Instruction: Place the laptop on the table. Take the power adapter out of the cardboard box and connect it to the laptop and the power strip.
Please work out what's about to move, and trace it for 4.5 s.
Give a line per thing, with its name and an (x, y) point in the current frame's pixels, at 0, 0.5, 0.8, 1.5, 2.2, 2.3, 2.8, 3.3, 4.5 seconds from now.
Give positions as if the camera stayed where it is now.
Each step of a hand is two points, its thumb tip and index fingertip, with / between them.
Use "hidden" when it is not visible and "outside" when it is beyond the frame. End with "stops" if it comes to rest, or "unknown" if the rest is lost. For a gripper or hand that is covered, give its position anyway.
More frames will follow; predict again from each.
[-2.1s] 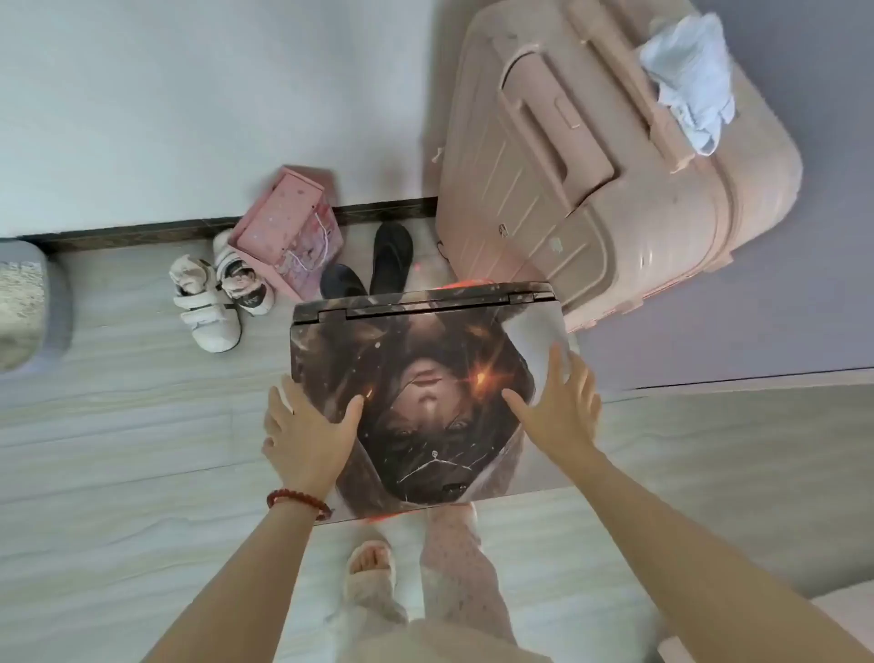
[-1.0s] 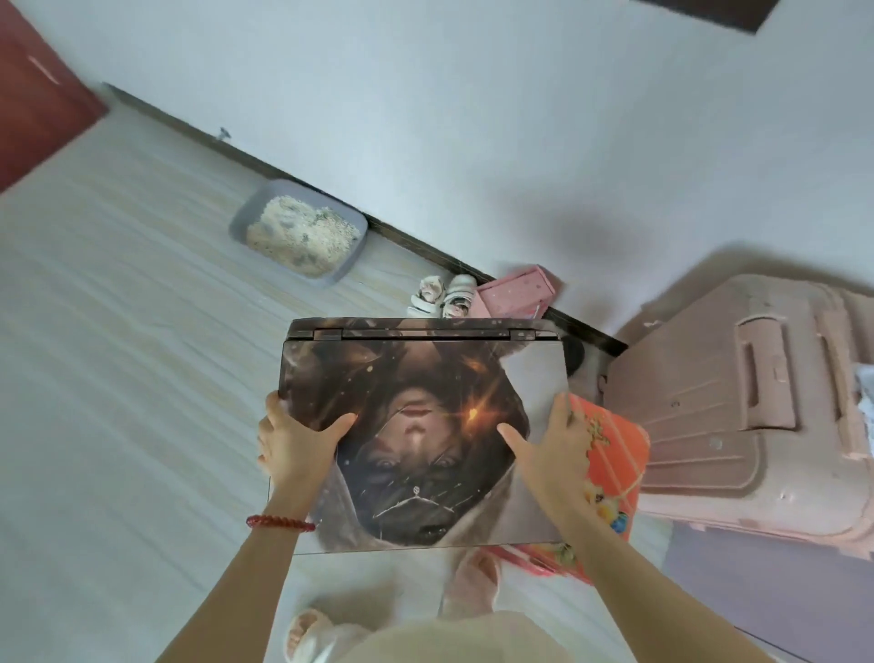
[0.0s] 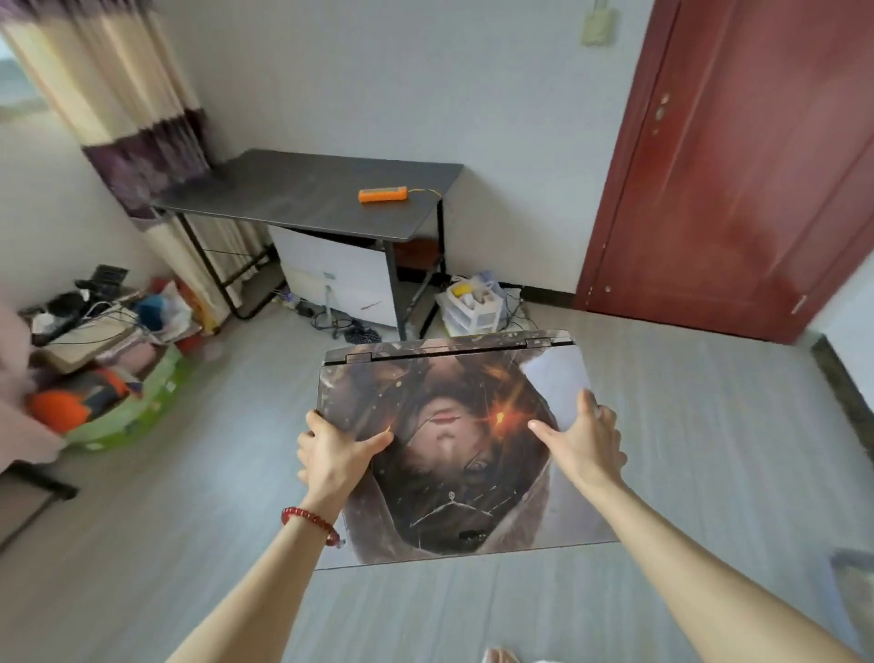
laptop with printed portrait skin: (455, 448) (348, 309) (296, 257) (271, 196) (294, 202) (298, 202) (308, 203) stops
left hand: (392, 428)/(329, 420) (290, 290)/(238, 296) (241, 233)/(196, 238) (232, 166)/(206, 171) (269, 173)/(256, 176) (274, 174)/(261, 176) (283, 173)/(270, 174) (283, 176)/(269, 173) (208, 180)/(208, 183)
right hand: (530, 417)/(582, 391) (384, 267)/(419, 247) (322, 218)/(353, 204) (289, 162)/(311, 158) (305, 173)/(326, 170) (309, 174)/(329, 170) (321, 172)/(339, 169) (320, 178)/(339, 175) (238, 177)/(238, 181)

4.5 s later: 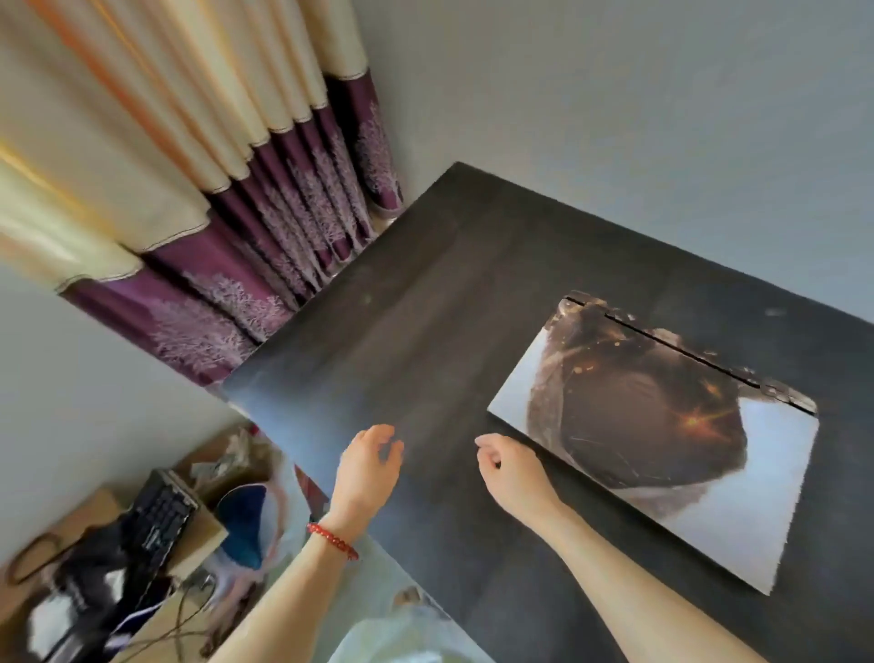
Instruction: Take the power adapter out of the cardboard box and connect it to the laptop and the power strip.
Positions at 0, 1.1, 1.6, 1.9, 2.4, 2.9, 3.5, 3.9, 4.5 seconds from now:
black power adapter with cables: outside outside outside outside outside (15, 533) (597, 560) (600, 553) (595, 551)
left hand: (396, 442)/(391, 430) outside/(29, 659) (95, 643)/(64, 622) (22, 638)/outside outside (175, 535)/(92, 422) (671, 614)/(686, 496) (632, 625)/(672, 536) (587, 567)/(604, 509)
right hand: (484, 450)/(475, 438) (102, 611)/(68, 599) (119, 596)/(108, 598) (31, 573)/(16, 590) outside (361, 431)/(369, 424) outside outside (718, 652)/(739, 561)

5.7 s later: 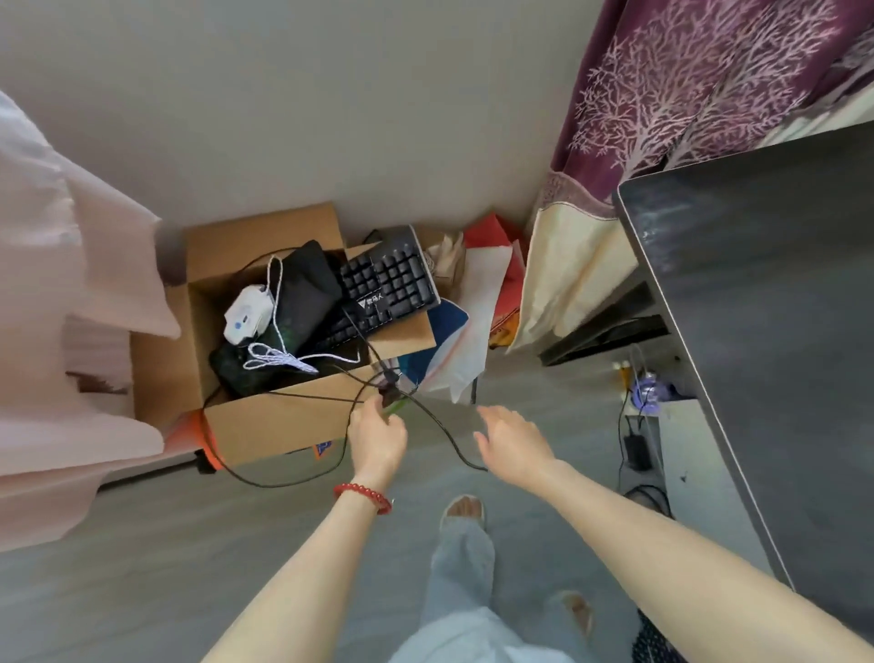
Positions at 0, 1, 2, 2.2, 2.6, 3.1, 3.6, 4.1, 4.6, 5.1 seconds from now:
black power adapter with cables: (410, 403) (377, 410) (306, 334) (237, 322) (215, 234) (122, 4) (139, 48) (471, 61) (527, 139) (491, 178)
left hand: (387, 414)/(377, 395) (374, 428)/(399, 420) (237, 289)/(271, 308) (201, 328)/(241, 356) (160, 297)/(172, 304) (197, 144)/(239, 148) outside (328, 277)/(313, 207) (328, 277)/(342, 252) (284, 251)/(293, 259)
right hand: (476, 428)/(481, 404) (366, 354)/(370, 374) (400, 313)/(385, 286) (312, 312)/(264, 220) (267, 156)/(244, 162) outside (264, 241)/(245, 234) (499, 14)/(462, 24) (566, 87)/(537, 100) (520, 126)/(494, 143)

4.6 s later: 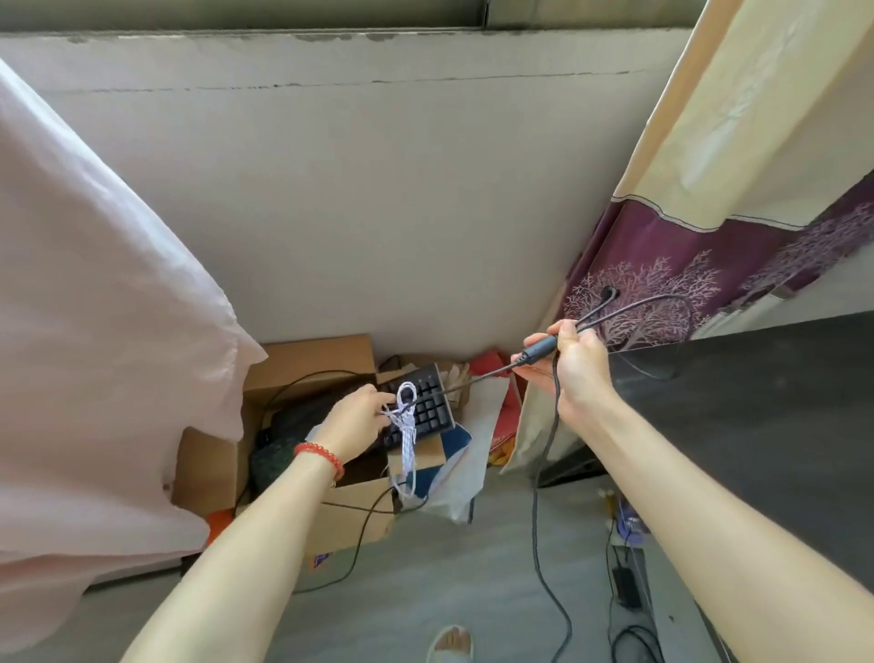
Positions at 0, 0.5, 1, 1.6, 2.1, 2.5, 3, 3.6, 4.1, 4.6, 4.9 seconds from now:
black power adapter with cables: (544, 349) (519, 365) (510, 361) (507, 367) (529, 354) (542, 368) outside outside hidden outside outside
white wired mouse: hidden hidden hidden hidden (311, 434) (292, 436) hidden hidden hidden hidden hidden
left hand: (389, 411)/(399, 392) (356, 387)/(359, 392) (342, 399)/(344, 409) (330, 423)/(334, 418) (312, 401)/(308, 394) (469, 407)/(470, 384) outside outside outside outside outside
right hand: (566, 323)/(550, 331) (537, 335)/(522, 346) (533, 341)/(518, 345) (535, 355)/(519, 355) (557, 343)/(542, 343) (562, 336)/(545, 344) outside unknown

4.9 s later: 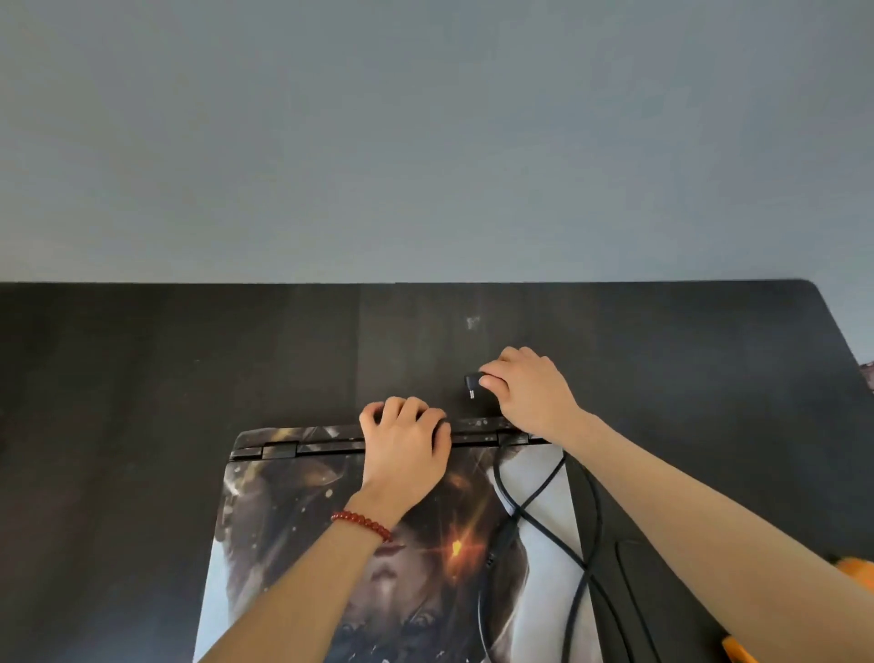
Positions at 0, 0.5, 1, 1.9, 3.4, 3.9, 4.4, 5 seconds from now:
black power adapter with cables: (526, 517) (526, 524) (521, 523) (523, 526) (520, 541) outside outside outside
left hand: (441, 424)/(441, 420) (428, 419)/(430, 422) (425, 418)/(426, 425) (431, 424)/(437, 423) (422, 423)/(422, 415) (452, 575)/(423, 501) outside outside
right hand: (484, 373)/(478, 367) (460, 403)/(457, 396) (448, 394)/(435, 385) (461, 395)/(450, 387) (484, 430)/(465, 394) (517, 582)/(555, 508) outside outside

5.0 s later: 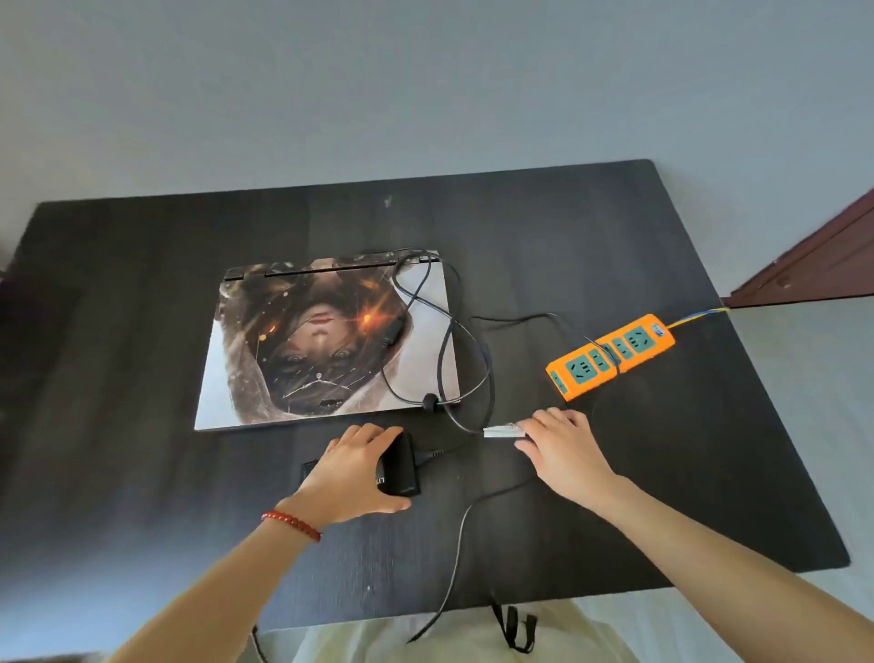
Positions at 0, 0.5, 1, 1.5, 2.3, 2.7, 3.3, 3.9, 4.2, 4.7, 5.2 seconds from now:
black power adapter with cables: (366, 472) (474, 199) outside (549, 92) (535, 189) (532, 197) (536, 196) (533, 201) stops
left hand: (411, 500)/(401, 422) (541, 190)/(509, 138) outside (579, 131)/(586, 62) (561, 302)/(580, 278) (556, 268)/(564, 249) (593, 339)/(586, 322) (573, 383)/(555, 348) stops
right hand: (515, 434)/(513, 414) (678, 121)/(644, 119) outside (712, 147)/(693, 144) (654, 241)/(646, 239) (645, 276)/(642, 268) (665, 302)/(662, 297) (612, 344)/(619, 342) (615, 351)/(621, 342) (616, 348)/(624, 343) (611, 343)/(620, 343)

